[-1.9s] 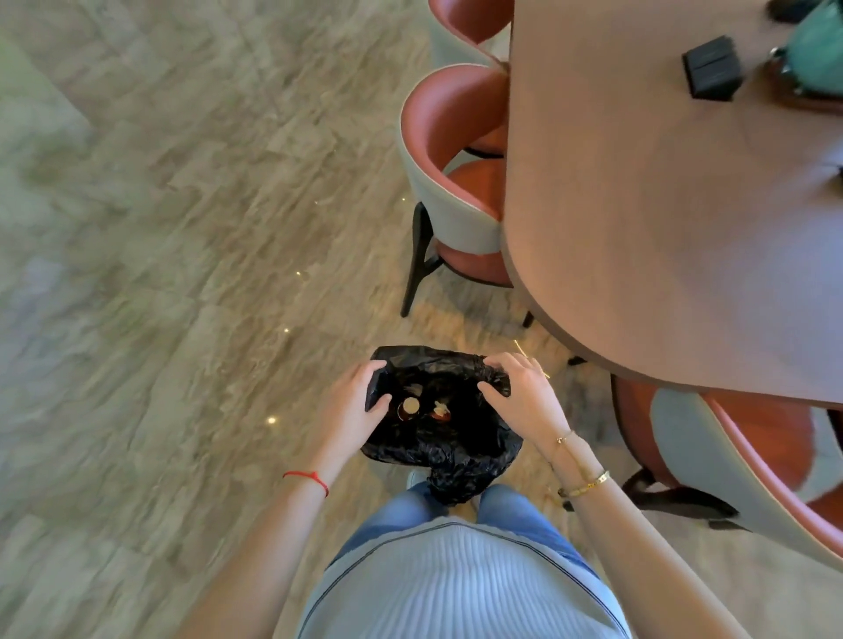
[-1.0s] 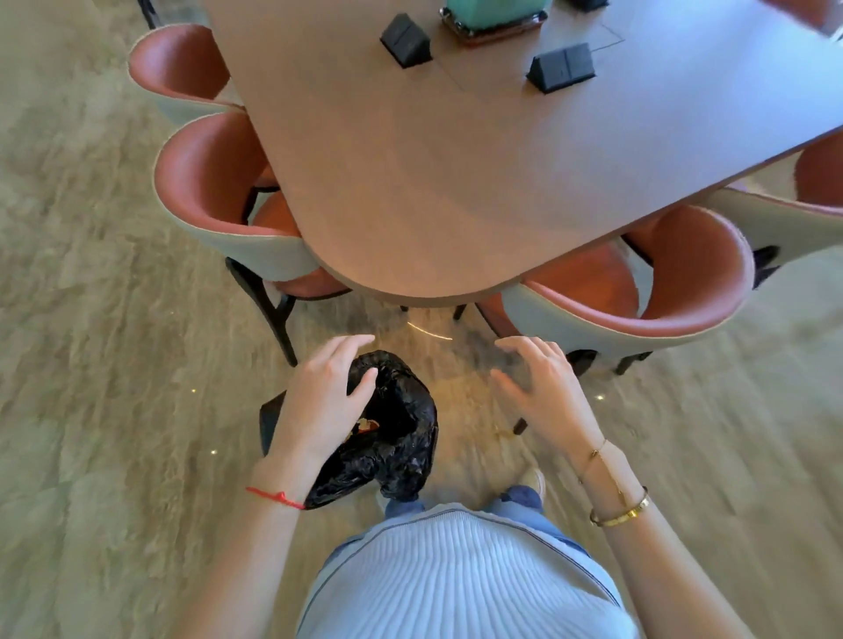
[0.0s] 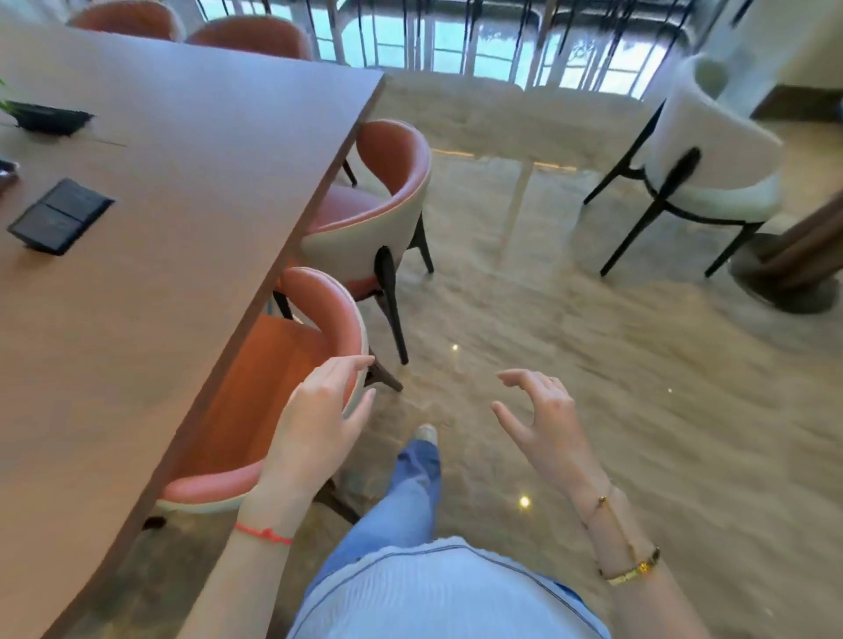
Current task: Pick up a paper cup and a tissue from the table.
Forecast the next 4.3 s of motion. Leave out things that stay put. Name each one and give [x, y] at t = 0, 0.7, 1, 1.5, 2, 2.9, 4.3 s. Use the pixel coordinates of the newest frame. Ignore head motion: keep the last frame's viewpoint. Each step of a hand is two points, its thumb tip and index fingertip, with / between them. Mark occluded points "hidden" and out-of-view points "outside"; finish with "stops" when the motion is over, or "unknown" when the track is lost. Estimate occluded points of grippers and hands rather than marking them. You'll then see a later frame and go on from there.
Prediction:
left hand: [370, 392]/[370, 361] [468, 140]/[473, 123] [494, 93]/[498, 80] [518, 10]/[519, 1] outside outside outside
right hand: [493, 410]/[497, 384] [554, 180]/[562, 166] [569, 123]/[575, 114] [578, 22]/[582, 15] outside outside outside

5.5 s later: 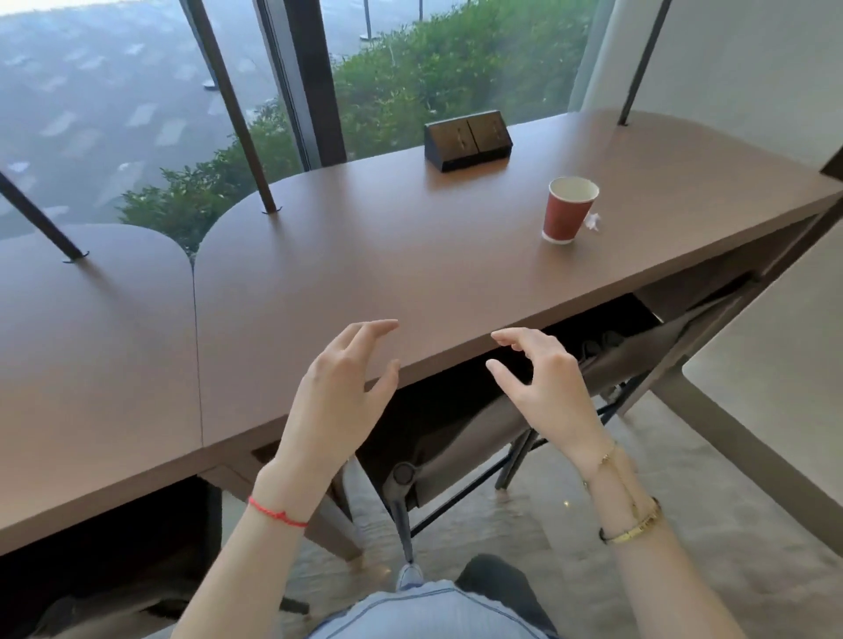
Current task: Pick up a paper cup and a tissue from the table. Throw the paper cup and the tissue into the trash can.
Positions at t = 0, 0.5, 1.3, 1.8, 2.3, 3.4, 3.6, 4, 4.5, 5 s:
red paper cup: [568, 211] [568, 211] [570, 205] [561, 206] [492, 290] hidden hidden hidden hidden hidden
crumpled white tissue: [593, 221] [593, 221] [589, 212] [594, 222] [541, 266] outside outside hidden hidden hidden
left hand: [398, 362]/[394, 321] [520, 266]/[508, 229] [589, 222]/[543, 174] [582, 219]/[550, 176] [530, 307]/[471, 264] unknown
right hand: [491, 364]/[493, 336] [591, 271]/[590, 252] [595, 216]/[579, 208] [594, 218]/[592, 223] [540, 266]/[538, 266] outside outside unknown

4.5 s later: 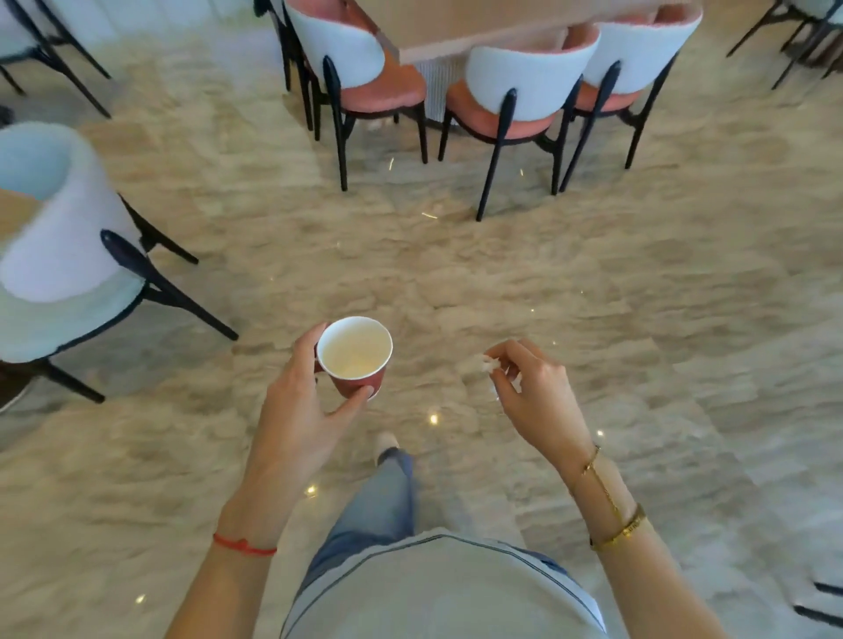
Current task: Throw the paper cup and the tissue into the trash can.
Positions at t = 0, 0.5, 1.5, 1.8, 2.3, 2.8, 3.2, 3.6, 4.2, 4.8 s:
red paper cup: [354, 356] [247, 149] outside outside outside outside outside outside outside outside
crumpled white tissue: [493, 365] [345, 145] outside outside outside outside outside outside outside outside
left hand: [373, 394]/[334, 328] [270, 179]/[228, 132] outside outside outside outside outside outside outside outside
right hand: [498, 368]/[488, 358] [357, 162]/[349, 159] outside outside outside outside outside outside outside outside

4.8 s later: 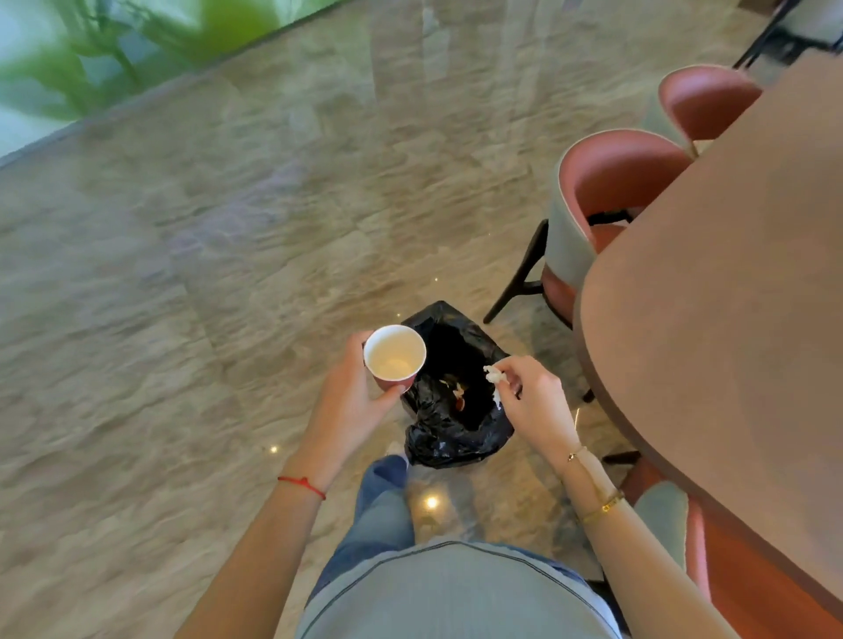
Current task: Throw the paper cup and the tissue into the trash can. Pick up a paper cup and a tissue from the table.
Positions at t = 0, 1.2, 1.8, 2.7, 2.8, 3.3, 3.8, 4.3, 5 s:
left hand: [411, 385]/[381, 337] [426, 280]/[439, 264] [408, 245]/[416, 232] [230, 575]/[196, 549] outside outside unknown
right hand: [502, 378]/[493, 372] [496, 303]/[505, 294] [496, 286]/[506, 273] [356, 426]/[335, 402] [322, 482]/[299, 462] outside unknown

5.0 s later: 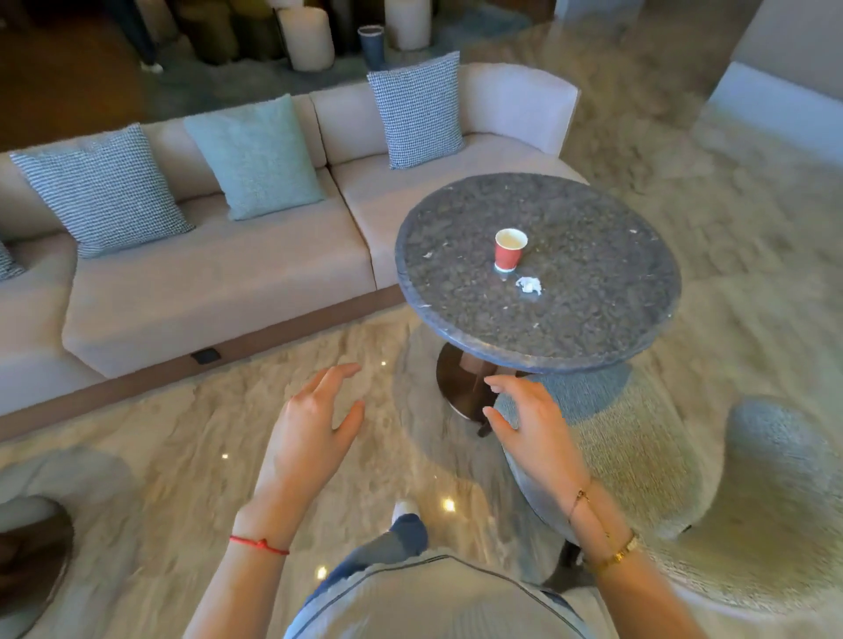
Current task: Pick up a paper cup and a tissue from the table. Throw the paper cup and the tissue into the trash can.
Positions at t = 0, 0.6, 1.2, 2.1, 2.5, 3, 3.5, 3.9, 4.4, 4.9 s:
red paper cup: [508, 250] [508, 250] [508, 250] [511, 250] [505, 247] [480, 223] [462, 234] [445, 291] [526, 449] outside
crumpled white tissue: [528, 285] [528, 285] [528, 285] [525, 285] [528, 281] [554, 250] [552, 282] [515, 391] outside outside
left hand: [360, 404]/[357, 370] [416, 248]/[421, 224] [496, 232]/[494, 205] [505, 249]/[513, 224] [501, 246]/[508, 222] [482, 227]/[481, 197] [461, 243]/[466, 206] [431, 304]/[455, 262] [499, 467]/[557, 424] outside
right hand: [487, 409]/[487, 382] [509, 287]/[516, 274] [533, 262]/[542, 253] [528, 283]/[528, 282] [527, 280]/[530, 280] [551, 251]/[555, 249] [548, 281]/[556, 282] [509, 390]/[519, 393] outside outside

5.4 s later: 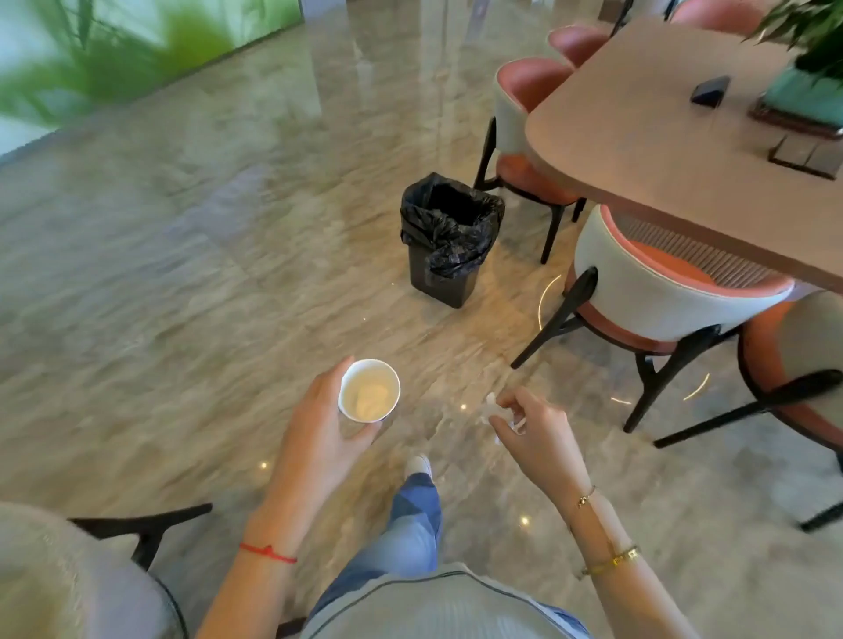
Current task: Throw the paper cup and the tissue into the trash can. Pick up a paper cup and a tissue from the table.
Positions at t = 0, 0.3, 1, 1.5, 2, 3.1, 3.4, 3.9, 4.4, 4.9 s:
red paper cup: [369, 391] [398, 254] [437, 128] [442, 106] [444, 126] hidden hidden hidden hidden hidden
crumpled white tissue: [498, 414] [497, 286] [493, 151] [484, 124] hidden hidden hidden hidden hidden hidden
left hand: [379, 427]/[351, 363] [403, 279]/[389, 229] [441, 143]/[431, 110] [442, 117]/[439, 95] [441, 134]/[442, 118] [471, 90]/[481, 90] [506, 105]/[521, 103] [565, 198]/[587, 201] [697, 318]/[723, 332] outside
right hand: [494, 418]/[498, 409] [493, 289]/[498, 282] [495, 152]/[497, 151] [487, 123]/[487, 125] [476, 125]/[482, 127] [502, 118]/[511, 117] [513, 150]/[529, 150] [535, 265]/[551, 271] [617, 393]/[640, 411] outside

